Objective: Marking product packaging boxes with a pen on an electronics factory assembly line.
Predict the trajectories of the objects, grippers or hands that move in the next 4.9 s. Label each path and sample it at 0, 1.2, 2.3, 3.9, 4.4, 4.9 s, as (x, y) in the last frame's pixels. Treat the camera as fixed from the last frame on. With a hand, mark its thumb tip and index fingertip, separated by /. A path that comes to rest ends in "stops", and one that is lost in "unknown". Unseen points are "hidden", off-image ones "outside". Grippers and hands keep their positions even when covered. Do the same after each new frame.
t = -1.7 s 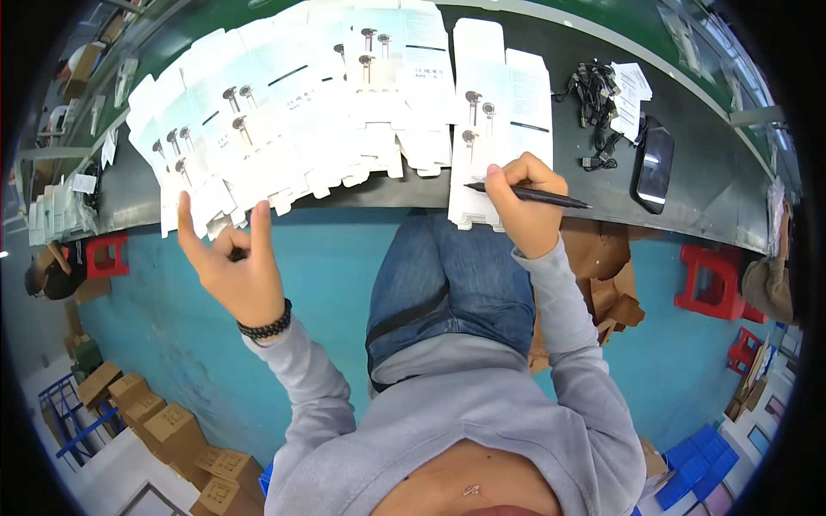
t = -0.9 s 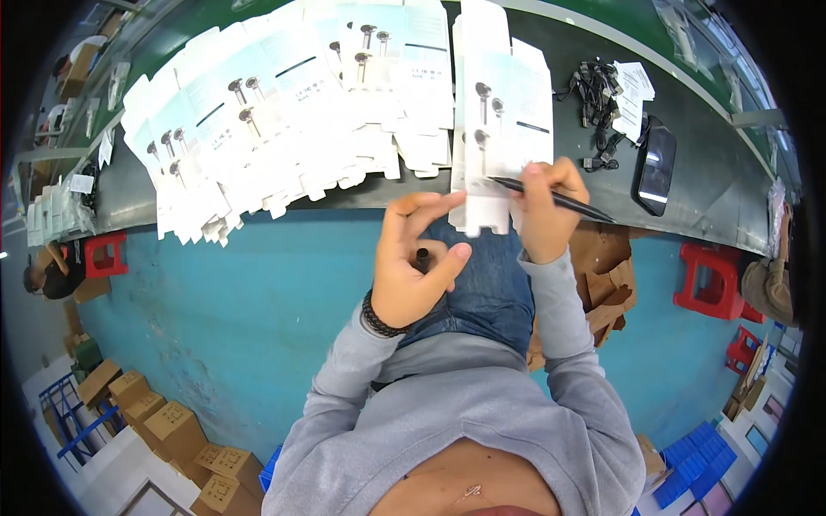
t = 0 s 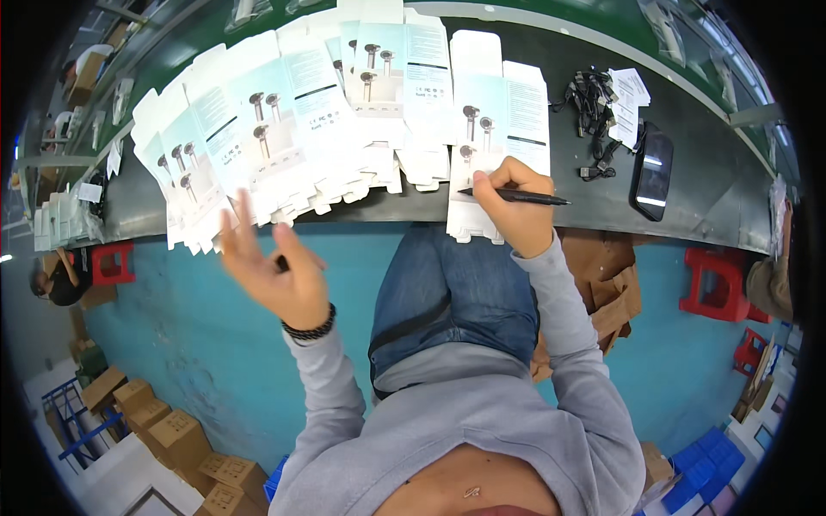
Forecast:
black marker pen: (516, 196) (555, 202) (604, 210) (537, 207) (513, 207) (564, 223)
black pen cap: (281, 263) (242, 248) (403, 253) (262, 246) (402, 259) (455, 263)
flat printed fan box: hidden (271, 118) (262, 134) hidden hidden hidden
flat printed fan box: hidden (498, 140) (501, 144) (373, 73) stops
left hand: (285, 226)/(240, 205) (260, 210)/(211, 193) (433, 230)/(383, 172) (282, 208)/(237, 186) (432, 241)/(423, 219) (479, 255)/(456, 204)
right hand: (479, 177)/(498, 193) (534, 168)/(544, 195) (594, 177)/(599, 206) (507, 181)/(520, 204) (478, 183)/(495, 200) (546, 189)/(556, 215)

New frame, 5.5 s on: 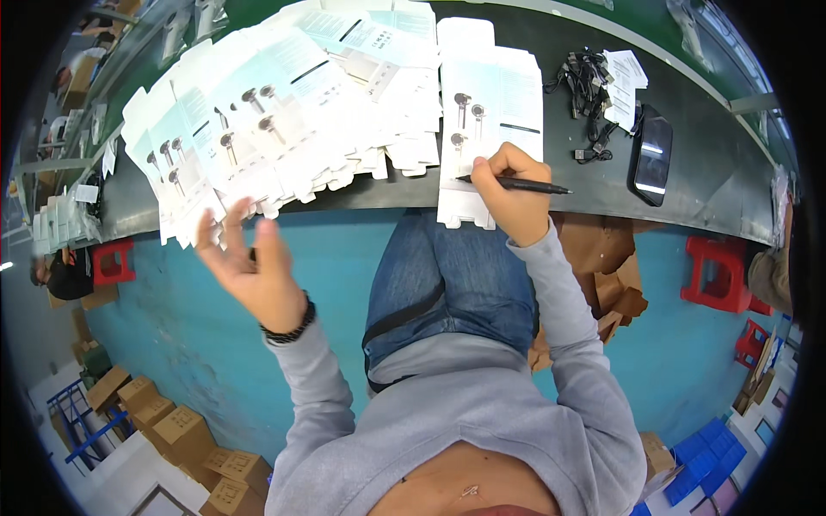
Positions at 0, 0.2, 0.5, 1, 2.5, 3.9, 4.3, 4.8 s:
black marker pen: (516, 184) (505, 187) (501, 190) (579, 211) (373, 95) (511, 177) (505, 178) (553, 231)
black pen cap: (253, 255) (386, 253) (411, 243) (447, 252) (176, 273) (424, 240) (417, 239) hidden
flat printed fan box: (375, 88) (336, 79) (388, 74) (388, 74) (335, 74) (290, 104) stops
flat printed fan box: (490, 124) (490, 124) (490, 124) (517, 150) (197, 141) (187, 154) stops
flat printed fan box: hidden hidden hidden hidden (491, 117) (491, 117) (491, 117) (511, 153)
left hand: (274, 221)/(221, 205) (410, 234)/(388, 195) (441, 226)/(425, 189) (481, 239)/(451, 187) (177, 238)/(152, 233) (455, 228)/(445, 206) (451, 223)/(442, 205) (466, 248)/(455, 228)
right hand: (481, 160)/(496, 179) (468, 167)/(487, 183) (464, 170)/(483, 185) (561, 177)/(571, 206) (357, 93)/(345, 71) (471, 161)/(493, 177) (468, 159)/(490, 175) (522, 199)/(536, 218)

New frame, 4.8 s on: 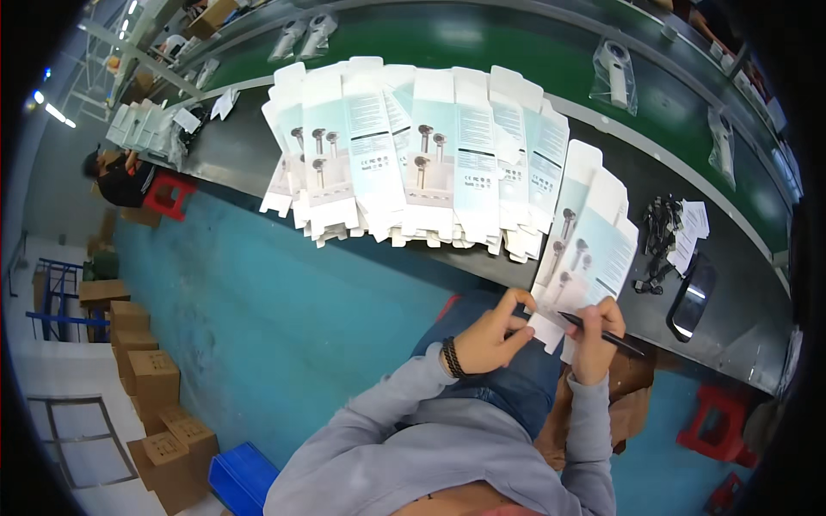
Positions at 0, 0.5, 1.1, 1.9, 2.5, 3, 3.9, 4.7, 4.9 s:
black marker pen: (603, 335) (647, 330) (590, 278) (611, 283) (641, 304) (635, 252) (562, 176) (524, 242) (596, 277)
black pen cap: hidden hidden (464, 307) (513, 313) (508, 303) (450, 271) (289, 229) (276, 265) (320, 238)
flat printed fan box: (591, 264) (460, 129) (505, 142) (546, 157) (546, 157) (546, 157) (507, 134) (477, 161) (466, 151)
flat printed fan box: hidden (581, 236) (581, 236) (577, 237) (577, 246) (520, 195) (317, 142) (351, 139) (351, 139)
left hand: (532, 330)/(528, 310) (416, 236)/(393, 211) (494, 298)/(487, 288) (538, 311)/(536, 294) (534, 295)/(521, 248) (478, 252)/(460, 210) (301, 205)/(279, 180) (289, 229)/(256, 202) (361, 205)/(362, 178)
right hand: (588, 304)/(593, 322) (633, 293)/(641, 304) (567, 254)/(576, 274) (585, 261)/(590, 280) (627, 272)/(634, 297) (611, 211)/(614, 215) (531, 141)/(528, 127) (496, 221)/(490, 206) (579, 254)/(573, 242)

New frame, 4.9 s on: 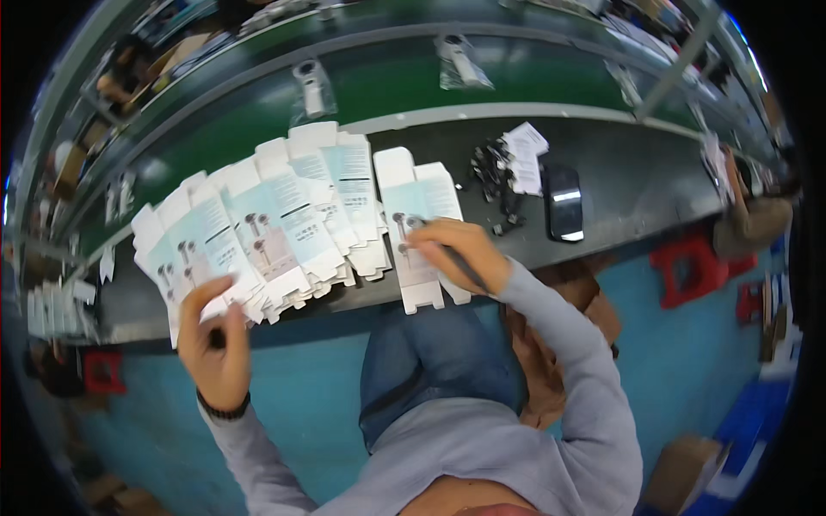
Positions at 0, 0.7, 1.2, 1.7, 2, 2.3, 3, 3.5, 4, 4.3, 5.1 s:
black marker pen: (457, 258) (534, 258) (476, 79) (413, 80) (373, 85) (404, 56) (429, 68) (446, 76) (446, 99) (445, 119) (701, 161)
white handheld fan in plastic bag: (311, 90) (311, 90) (330, 85) (317, 83) (354, 81) (340, 91) (338, 92) (343, 85) (343, 82) (329, 83) hidden
white handheld fan in plastic bag: (461, 62) (461, 62) (474, 67) (426, 51) (383, 80) (366, 87) stops
white handheld fan in plastic bag: (625, 83) (625, 83) (625, 83) (625, 83) (625, 83) (625, 83) (619, 85) (445, 48) (390, 68) stops
left hand: (233, 300)/(225, 280) (403, 234)/(403, 213) (329, 98)/(294, 74) (318, 85)/(300, 57) (362, 90)/(337, 63) (345, 97)/(323, 68) (342, 103)/(318, 75) (369, 97)/(328, 73) (345, 99)/(322, 74) (350, 91)/(329, 66) (659, 190)/(663, 177)
right hand: (431, 249)/(422, 242) (512, 237)/(510, 239) (459, 82)/(487, 67) (426, 63)/(441, 47) (379, 91)/(394, 74) (411, 68)/(434, 57) (613, 102)/(624, 101) (447, 78)/(459, 71) (366, 104)/(387, 81) (432, 125)/(452, 114) (701, 157)/(705, 163)

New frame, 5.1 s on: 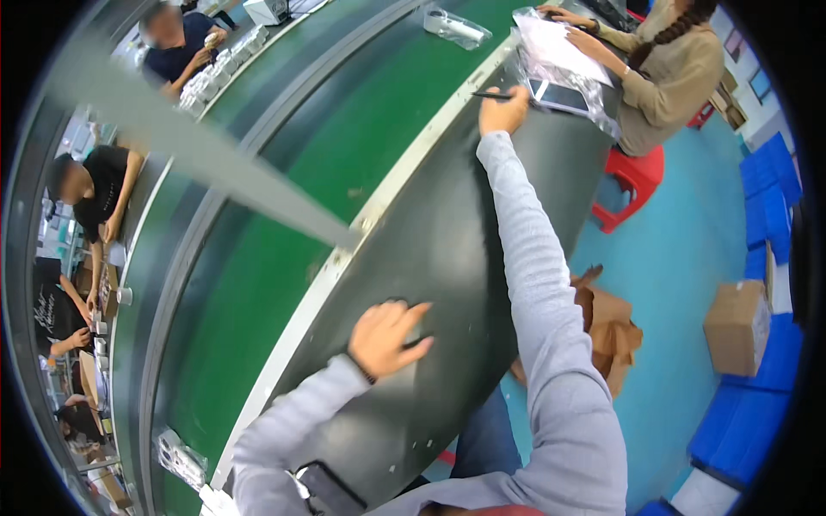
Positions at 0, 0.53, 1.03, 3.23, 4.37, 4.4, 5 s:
black marker pen: (494, 95) hidden hidden hidden (447, 470) (453, 471) outside
white handheld fan in plastic bag: (457, 28) (462, 19) (465, 221) (176, 460) stops
left hand: (417, 340)/(413, 307) (464, 268)/(460, 239) (458, 362)/(458, 334) outside (402, 464)/(393, 460) (402, 465)/(393, 461) outside
right hand: (490, 89)/(505, 90) (482, 32)/(483, 17) (535, 219)/(535, 202) outside (442, 468)/(448, 473) (442, 468)/(448, 472) (414, 515)/outside

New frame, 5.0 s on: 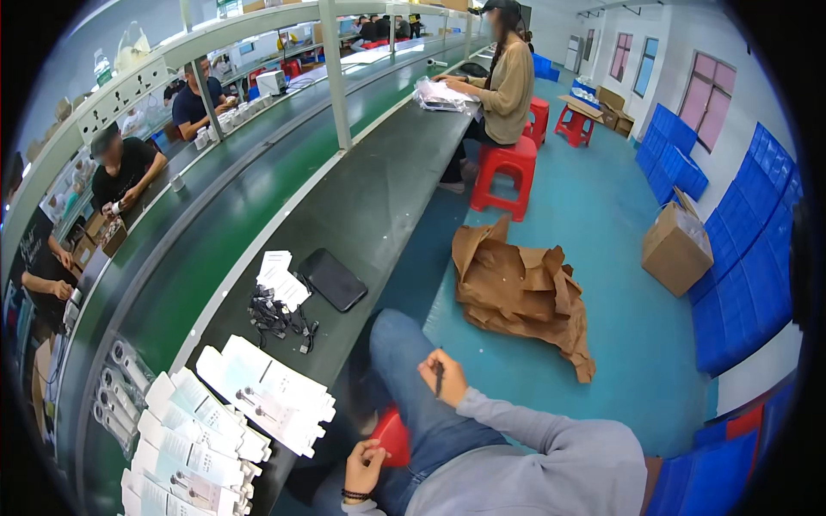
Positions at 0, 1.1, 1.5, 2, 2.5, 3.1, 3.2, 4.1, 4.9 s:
black marker pen: (439, 378) (392, 383) (384, 374) (380, 365) (368, 338) (303, 395) (306, 396) (309, 357) (346, 395)
black pen cap: hidden hidden (284, 478) (283, 468) hidden hidden hidden (324, 442) hidden
left hand: (383, 451)/(379, 445) outside (287, 465)/(265, 454) (293, 453)/(262, 445) (308, 450)/(290, 451) (311, 445)/(285, 444) (312, 445)/(288, 444) (325, 426)/(293, 415) (338, 441)/(320, 447)
right hand: (421, 368)/(431, 369) (362, 368)/(366, 369) (355, 356)/(360, 360) (431, 411)/(445, 392) (400, 416)/(392, 411) (285, 411)/(297, 405) (289, 409)/(300, 404) (291, 350)/(305, 353) (332, 400)/(328, 389)

